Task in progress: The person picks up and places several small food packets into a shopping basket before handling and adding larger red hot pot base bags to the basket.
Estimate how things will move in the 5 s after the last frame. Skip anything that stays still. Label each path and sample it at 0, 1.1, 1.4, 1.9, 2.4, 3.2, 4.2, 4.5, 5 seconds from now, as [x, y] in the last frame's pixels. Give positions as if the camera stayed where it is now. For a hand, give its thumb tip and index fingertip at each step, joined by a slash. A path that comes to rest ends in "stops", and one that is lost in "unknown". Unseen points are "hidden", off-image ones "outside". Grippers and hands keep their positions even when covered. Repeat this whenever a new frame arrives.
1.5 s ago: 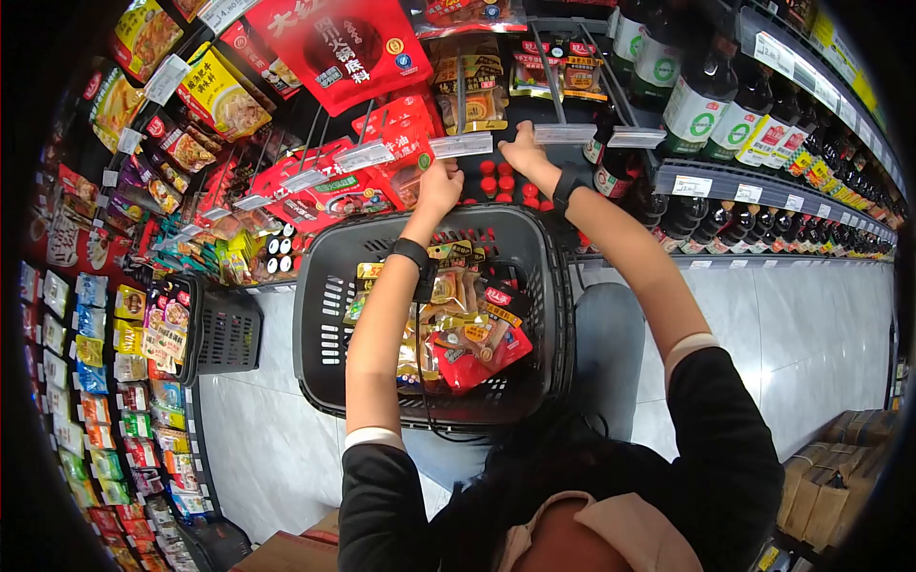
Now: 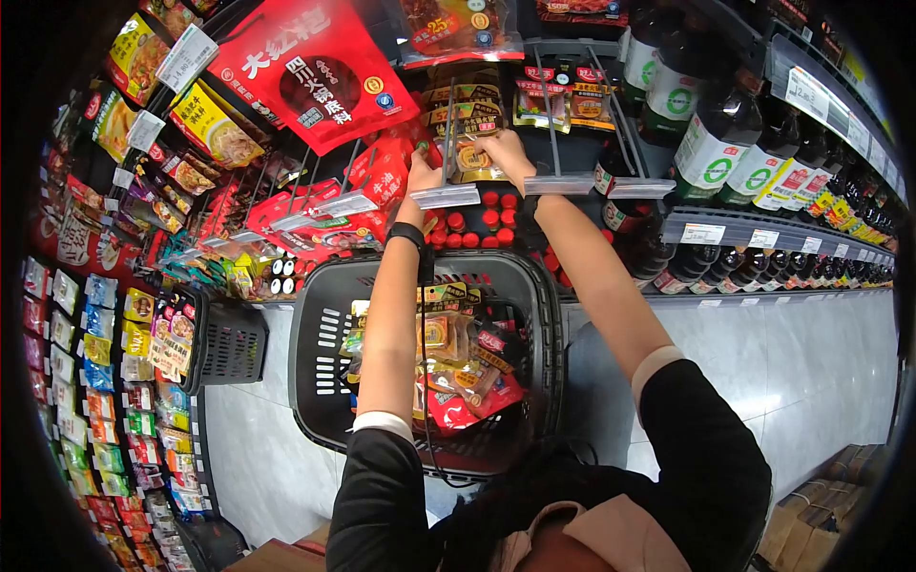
yellow and black seasoning packets: [469, 143] [453, 228] [443, 248] [404, 306] [383, 354] [389, 338] [395, 342] [387, 343] [400, 339]
left hand: [454, 165]/[427, 146] [458, 224]/[464, 208] [452, 240]/[459, 227] [415, 294]/[427, 282] [393, 344]/[393, 346] [390, 327]/[388, 348] [394, 332]/[388, 349] [390, 338]/[386, 355] [398, 329]/[395, 355]
right hand: [477, 144]/[477, 143] [478, 192]/[473, 201] [468, 221]/[463, 225] [423, 287]/[417, 282] [388, 355]/[385, 337] [389, 334]/[413, 329] [394, 335]/[407, 329] [387, 350]/[403, 339] [402, 349]/[421, 338]

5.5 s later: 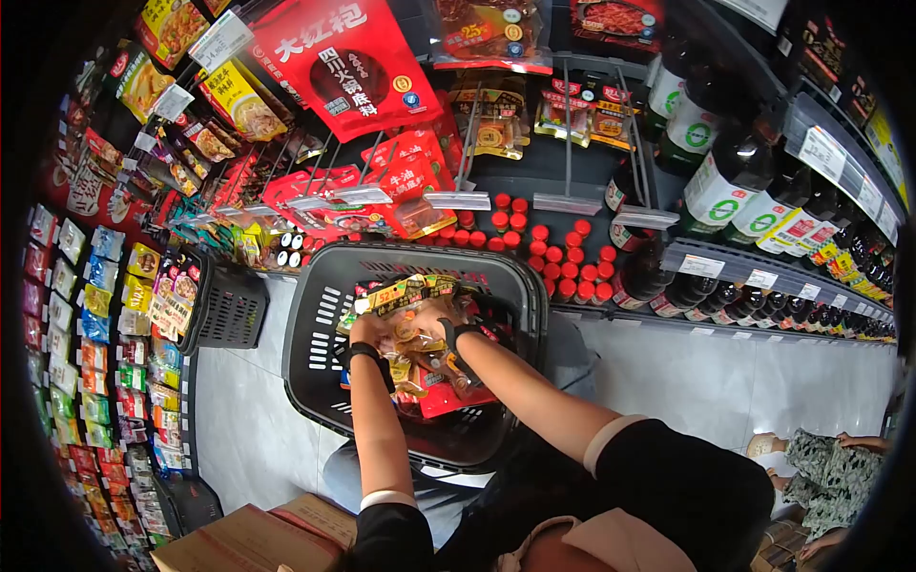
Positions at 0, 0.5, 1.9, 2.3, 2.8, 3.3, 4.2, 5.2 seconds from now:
yellow and black seasoning packets: [401, 320] [400, 317] [372, 313] stops
yellow and black seasoning packets: [491, 124] [491, 124] [487, 123] [489, 130] [485, 136] [478, 158] [448, 270] [453, 322]
left hand: [403, 314]/[385, 338] [400, 313]/[391, 334] [456, 168]/[453, 160] [463, 150]/[454, 142] [486, 147]/[476, 142] [486, 178]/[485, 170] [456, 294]/[454, 281] [459, 329]/[430, 335]
right hand: [406, 326]/[425, 319] [408, 321]/[427, 320] [487, 139]/[517, 130] [487, 139]/[500, 123] [491, 139]/[492, 137] [491, 169]/[495, 158] [462, 281]/[466, 262] [450, 311]/[444, 314]

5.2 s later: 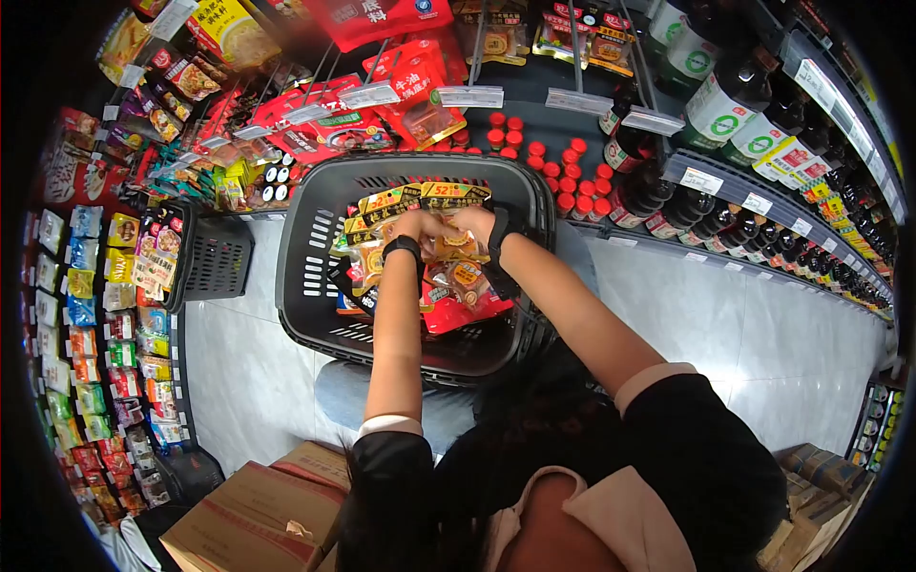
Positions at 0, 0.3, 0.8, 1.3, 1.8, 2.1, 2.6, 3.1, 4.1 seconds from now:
left hand: [463, 237]/[430, 249] [462, 235]/[431, 248] [454, 231]/[439, 226] [480, 195]/[469, 194] [512, 129]/[510, 126] [502, 112]/[501, 108] [488, 65]/[476, 54] [484, 50]/[466, 32] [491, 50]/[467, 43]
right hand: [450, 224]/[443, 227] [452, 222]/[449, 224] [455, 220]/[479, 213] [473, 176]/[473, 184] [530, 123]/[526, 126] [540, 115]/[537, 119] [533, 68]/[534, 69] [505, 34]/[530, 30] [496, 45]/[502, 34]

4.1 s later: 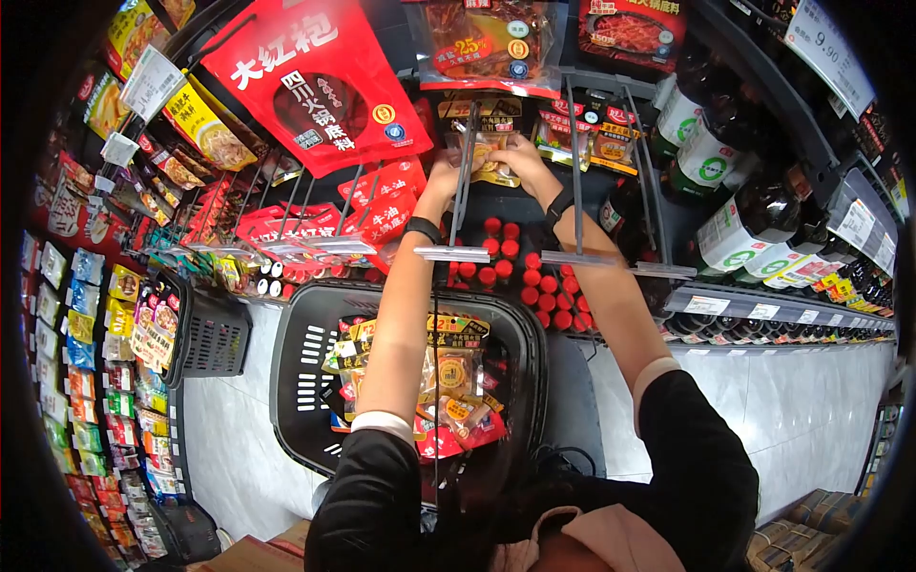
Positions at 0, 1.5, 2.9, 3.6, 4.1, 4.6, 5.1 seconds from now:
yellow and black seasoning packets: [485, 153] [473, 272] [355, 361] [360, 353] [357, 348] [347, 348] [347, 348]
left hand: [482, 160]/[457, 147] [475, 282]/[478, 274] [353, 359]/[345, 359] [366, 364]/[361, 354] [377, 369]/[365, 354] [457, 276]/[454, 283] [466, 190]/[460, 182]
right hand: [487, 156]/[494, 139] [485, 286]/[496, 261] [360, 361]/[368, 342] [374, 367]/[374, 357] [413, 377]/[413, 372] [536, 291]/[529, 290] [516, 200]/[515, 194]

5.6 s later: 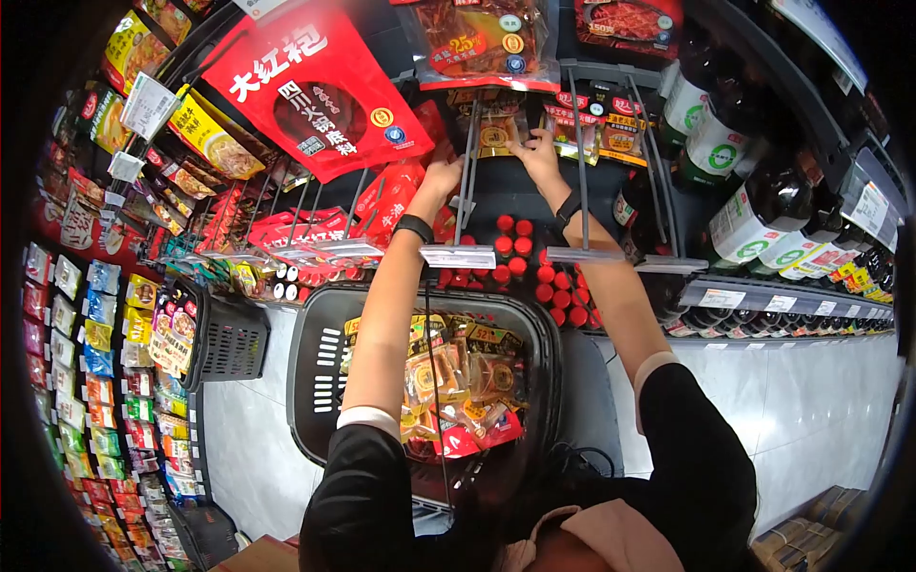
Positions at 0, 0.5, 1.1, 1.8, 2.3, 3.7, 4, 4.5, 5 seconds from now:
yellow and black seasoning packets: [495, 129] [496, 136] [489, 152] [486, 198] [478, 267] [453, 386] [439, 399] [434, 391] [428, 386]
left hand: [465, 157]/[450, 141] [488, 151]/[472, 135] [492, 154]/[472, 145] [487, 217]/[479, 214] [478, 272]/[464, 254] [452, 395]/[429, 370] [447, 400]/[433, 399] [444, 399]/[421, 407] [436, 393]/[410, 410]
right hand: [507, 144]/[533, 132] [491, 140]/[496, 130] [498, 149]/[493, 148] [488, 204]/[489, 192] [479, 262]/[482, 246] [458, 385]/[452, 371] [442, 409]/[432, 392] [442, 392]/[435, 380] [444, 393]/[442, 370]

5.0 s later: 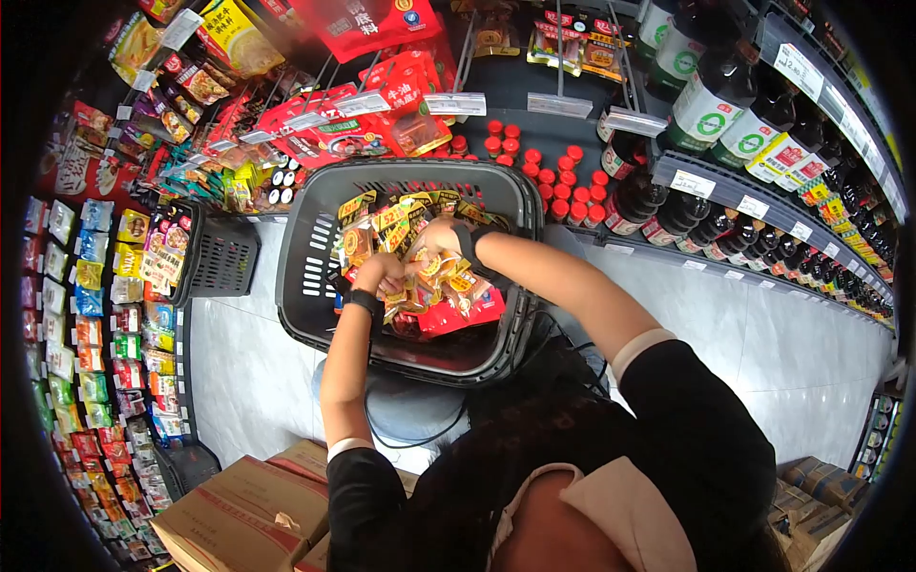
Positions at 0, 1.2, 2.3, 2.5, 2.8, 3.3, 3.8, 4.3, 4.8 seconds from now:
red hot pot base bag: [408, 107] [408, 107] [403, 108] [405, 110] [407, 113] [401, 119] [395, 127] [385, 156] [361, 185]
left hand: [424, 265]/[397, 287] [421, 253]/[409, 245] [396, 127]/[371, 116] [397, 116]/[383, 110] [397, 115]/[388, 118] [389, 123]/[386, 125] [386, 134]/[385, 131] [384, 167]/[378, 156] [350, 186]/[347, 172]
right hand: [431, 258]/[430, 239] [432, 257]/[434, 240] [409, 113]/[434, 92] [407, 110]/[426, 92] [405, 111]/[411, 99] [406, 120]/[412, 110] [398, 130]/[406, 110] [401, 161]/[406, 142] [372, 186]/[375, 163]

